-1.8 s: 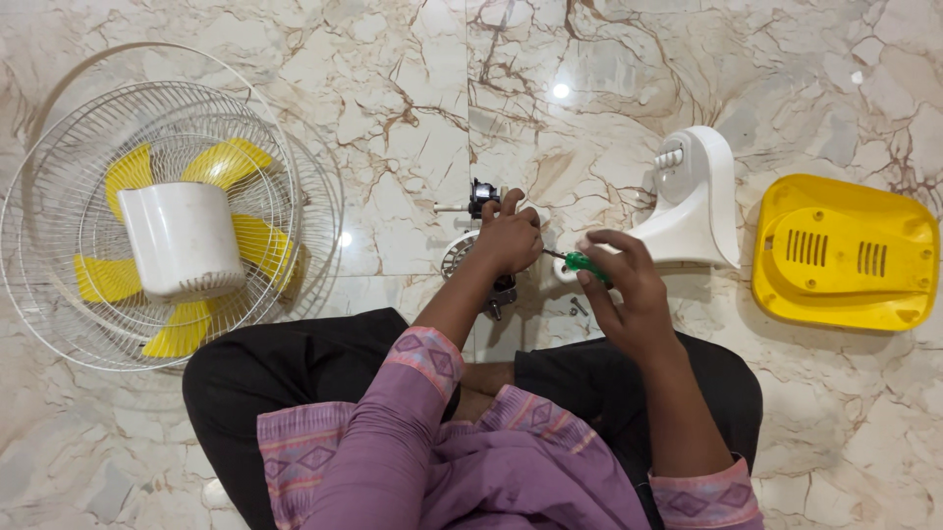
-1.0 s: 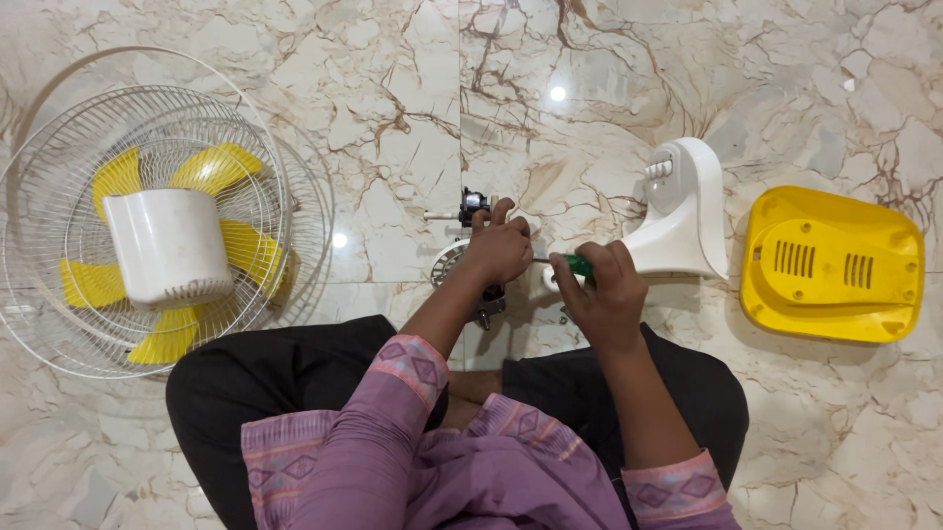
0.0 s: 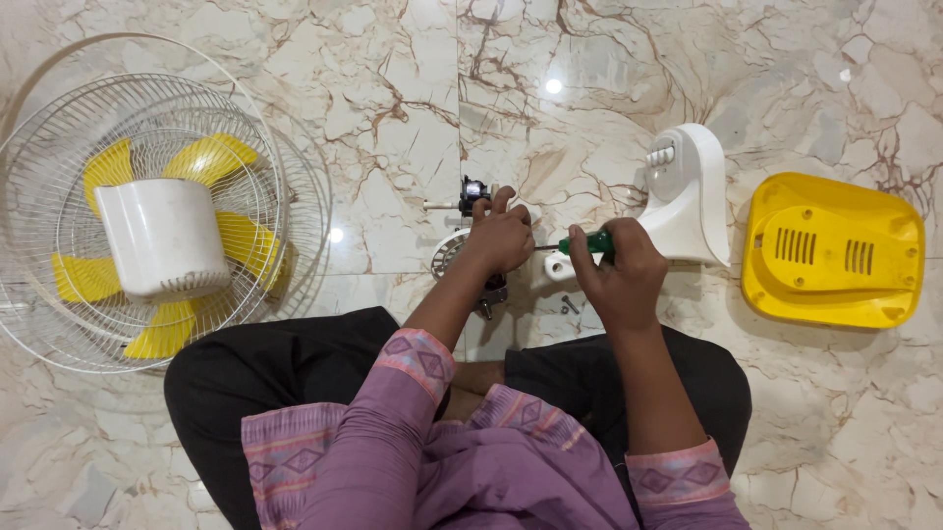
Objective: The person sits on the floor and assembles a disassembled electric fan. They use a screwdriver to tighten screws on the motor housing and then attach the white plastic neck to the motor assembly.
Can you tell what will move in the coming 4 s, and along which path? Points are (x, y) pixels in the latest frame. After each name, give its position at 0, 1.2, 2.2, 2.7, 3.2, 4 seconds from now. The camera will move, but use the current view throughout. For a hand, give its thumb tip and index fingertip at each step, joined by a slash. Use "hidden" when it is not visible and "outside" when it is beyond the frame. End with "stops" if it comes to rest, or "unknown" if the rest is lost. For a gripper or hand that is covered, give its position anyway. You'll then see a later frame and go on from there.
left hand: (527, 241)/(524, 237) (530, 244)/(526, 242) (517, 268)/(525, 243) (518, 269)/(526, 243) (525, 277)/(533, 244) (551, 246)/(550, 237)
right hand: (572, 229)/(602, 236) (547, 250)/(575, 238) (574, 241)/(575, 223) (571, 214)/(599, 219) (561, 228)/(595, 246) (580, 252)/(575, 224)

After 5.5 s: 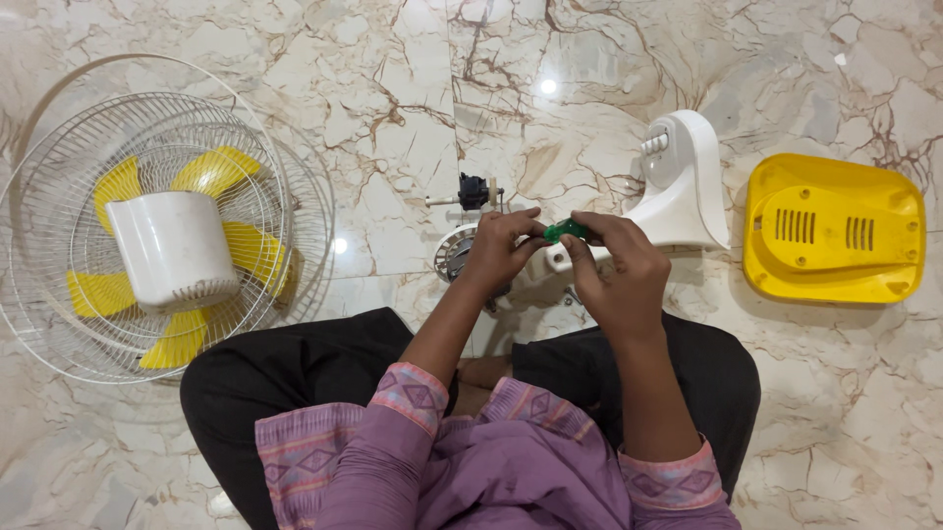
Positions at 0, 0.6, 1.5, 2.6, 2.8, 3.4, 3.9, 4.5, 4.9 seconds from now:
right hand: (566, 236)/(578, 215) (565, 232)/(587, 221) (553, 236)/(579, 223) (553, 234)/(581, 227) (546, 246)/(564, 227) (557, 243)/(566, 222) (549, 241)/(580, 228) (569, 267)/(560, 244) (566, 253)/(561, 235)

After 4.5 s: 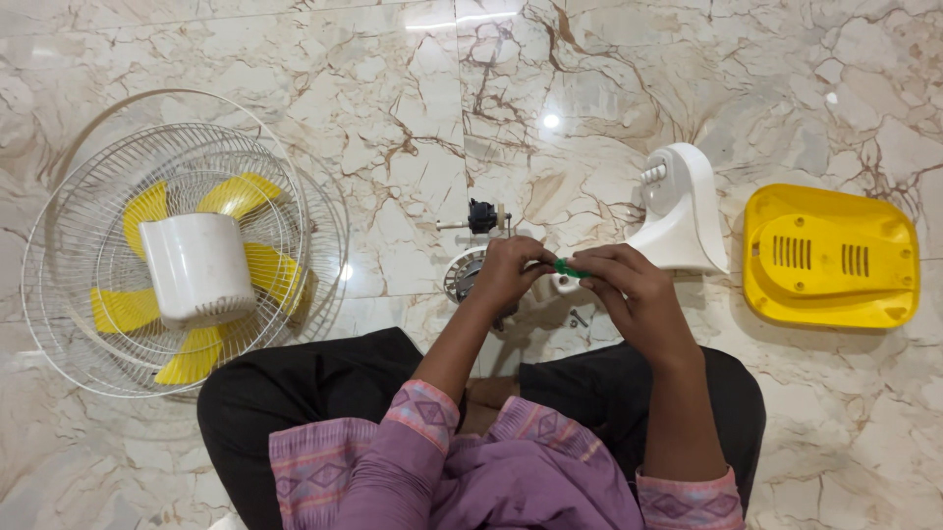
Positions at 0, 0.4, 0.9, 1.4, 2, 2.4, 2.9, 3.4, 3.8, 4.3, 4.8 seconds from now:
green-handled screwdriver: (563, 266) (561, 262) (565, 263) (562, 264) (582, 254) (580, 247) (565, 249) (592, 247) (620, 279) (580, 320) (570, 331)
left hand: (550, 270)/(554, 259) (554, 270)/(553, 259) (553, 268)/(554, 260) (552, 270)/(555, 261) (546, 250)/(540, 231) (508, 268)/(495, 248) (512, 279)/(496, 257) (512, 280)/(496, 259) (509, 283)/(497, 264) (505, 286)/(493, 266) (519, 326)/(490, 271)
right hand: (583, 282)/(574, 260) (580, 269)/(575, 251) (571, 270)/(585, 246) (570, 275)/(570, 251) (594, 253)/(616, 232) (598, 242)/(608, 220) (545, 247)/(579, 249) (612, 231)/(640, 241) (664, 283)/(673, 266) (618, 323)/(617, 308) (605, 335)/(600, 318)

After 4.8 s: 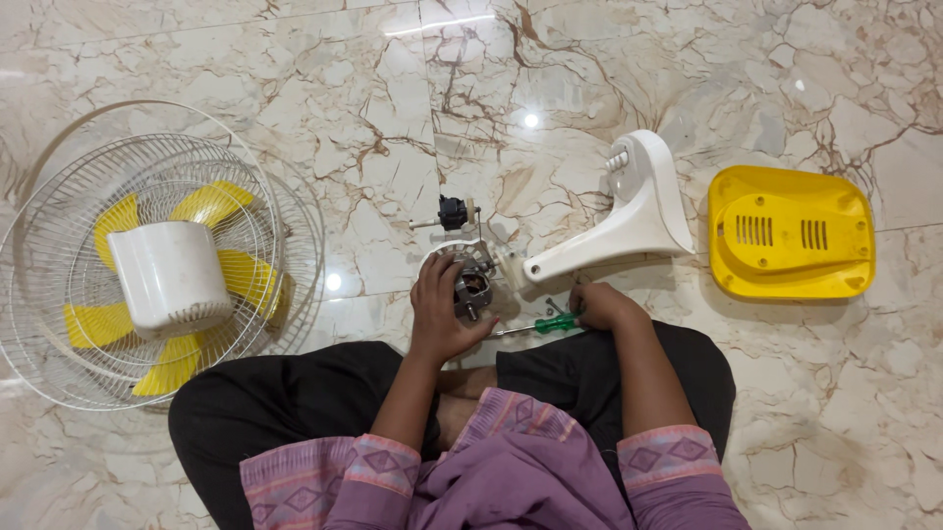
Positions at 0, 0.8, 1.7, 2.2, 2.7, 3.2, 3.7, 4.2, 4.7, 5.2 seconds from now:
fan motor assembly: (463, 265) (460, 265) (461, 261) (449, 264) (441, 268) (436, 281) (435, 292) (438, 293) (432, 294) (430, 299)
white plastic fan neck: (635, 225) (632, 225) (638, 213) (638, 197) (642, 179) (643, 195) (647, 209) (629, 196) (599, 188) (591, 186)
left hand: (492, 319)/(460, 265) (480, 309)/(442, 261) (517, 300)/(508, 249) (501, 290)/(519, 256) (492, 269)/(513, 254) (494, 274)/(506, 259) (496, 277)/(504, 264) (494, 284)/(504, 268) (513, 297)/(499, 257) (513, 299)/(496, 255)
right hand: (579, 326)/(575, 310) (579, 255)/(580, 266) (593, 230)/(587, 244) (583, 241)/(581, 245) (575, 231)/(588, 228) (573, 233)/(583, 232) (573, 242)/(579, 238) (570, 244)/(575, 242) stops

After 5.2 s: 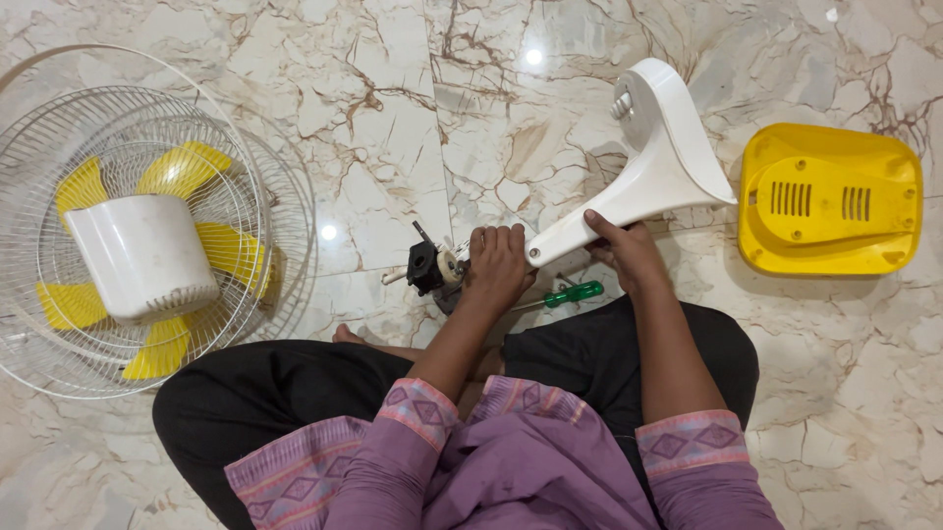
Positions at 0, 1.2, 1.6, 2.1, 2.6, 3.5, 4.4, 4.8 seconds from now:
fan motor assembly: (443, 275) (446, 273) (446, 272) (446, 264) (434, 244) stops
white plastic fan neck: (657, 180) (649, 183) (652, 188) (652, 199) (654, 221) (644, 223) stops
dark metal bolt: (566, 280) hidden hidden hidden (536, 252) (519, 255) stops
left hand: (533, 274)/(516, 227) (531, 274)/(522, 243) (528, 277)/(523, 246) (514, 272)/(523, 245) (501, 262)/(509, 244) (504, 267)/(505, 244) (504, 268)/(504, 243) (510, 270)/(512, 224)
right hand: (591, 216)/(597, 214) (564, 285)/(571, 268) (569, 280)/(567, 274) (573, 287)/(577, 278) (539, 257)/(544, 245) (526, 258)/(526, 252) (524, 266)/(523, 258) (526, 277)/(521, 258)

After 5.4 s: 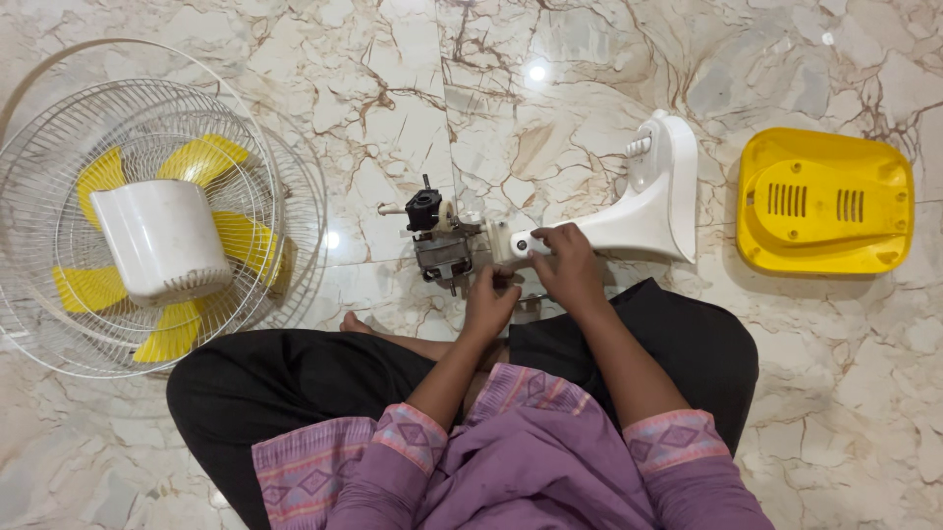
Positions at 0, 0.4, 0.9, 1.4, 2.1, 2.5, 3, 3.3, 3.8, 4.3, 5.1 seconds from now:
left hand: (517, 287)/(507, 273) (507, 259)/(516, 253) (506, 258)/(514, 256) (506, 250)/(511, 244) (505, 248)/(507, 241) (505, 251)/(508, 245) stops
right hand: (530, 254)/(534, 237) (526, 251)/(526, 243) (523, 251)/(524, 245) (540, 261)/(540, 241) (560, 254)/(563, 243) (522, 248)/(520, 234) (518, 249)/(519, 238) (518, 254)/(516, 239) (520, 260)/(519, 243) (523, 256)/(524, 242) (516, 258)/(524, 252)

